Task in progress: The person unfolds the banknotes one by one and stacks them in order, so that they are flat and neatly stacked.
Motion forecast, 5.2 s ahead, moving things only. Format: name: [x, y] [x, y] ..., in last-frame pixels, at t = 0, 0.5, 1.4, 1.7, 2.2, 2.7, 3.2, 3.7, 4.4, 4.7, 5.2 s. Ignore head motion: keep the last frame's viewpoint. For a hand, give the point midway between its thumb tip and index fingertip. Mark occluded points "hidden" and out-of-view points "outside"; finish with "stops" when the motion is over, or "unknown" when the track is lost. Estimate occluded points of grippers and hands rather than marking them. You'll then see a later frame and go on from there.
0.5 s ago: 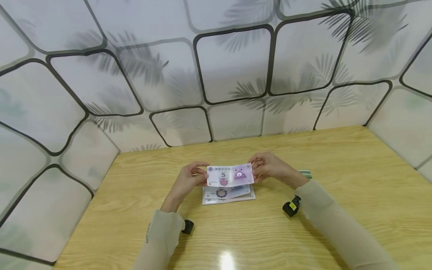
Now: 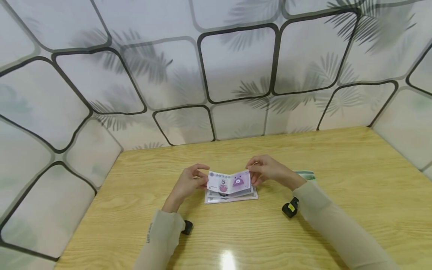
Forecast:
purple 5 banknote: [229, 183] [229, 184] [231, 186] [232, 187] [238, 187] stops
left hand: [208, 174] [210, 176] [210, 178] [209, 178] [214, 173] [229, 169] [239, 168] [250, 168] [264, 168] [270, 169] [280, 172]
right hand: [247, 170] [247, 172] [250, 173] [250, 174] [260, 170] [273, 167] [285, 166] [295, 166] [305, 166] [309, 167] [314, 169]

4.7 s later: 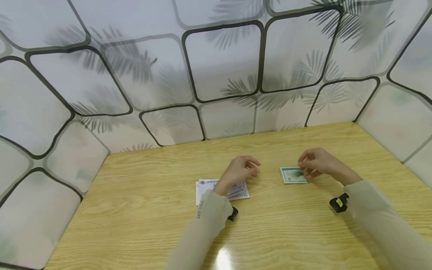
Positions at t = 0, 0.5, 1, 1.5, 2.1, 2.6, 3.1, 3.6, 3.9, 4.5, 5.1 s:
green banknote: [294, 175] [294, 175] [294, 175] [292, 176] [288, 176] [290, 180] [292, 172] [289, 160] [288, 157] [277, 152] [263, 158]
left hand: [259, 168] [270, 170] [276, 171] [280, 171] [280, 168] [282, 169] [280, 167] [274, 162] [270, 162] [262, 156] [245, 156]
right hand: [297, 164] [302, 165] [301, 165] [298, 166] [294, 168] [289, 171] [291, 165] [295, 155] [296, 148] [294, 148] [284, 155]

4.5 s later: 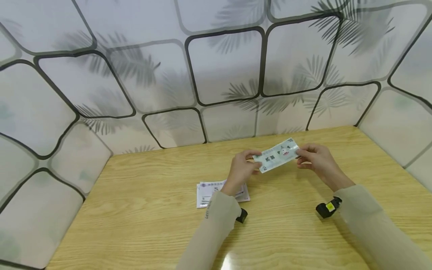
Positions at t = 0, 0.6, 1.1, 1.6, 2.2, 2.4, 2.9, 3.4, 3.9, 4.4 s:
green banknote: [277, 155] [264, 160] [259, 164] [251, 165] [245, 165] [244, 164] [238, 165] [232, 168] [226, 172] [224, 180]
left hand: [262, 159] [245, 159] [239, 161] [228, 163] [222, 163] [221, 163] [215, 164] [209, 167] [205, 170] [203, 177]
right hand: [295, 151] [284, 158] [279, 157] [271, 157] [265, 157] [264, 156] [259, 157] [252, 160] [246, 163] [241, 171]

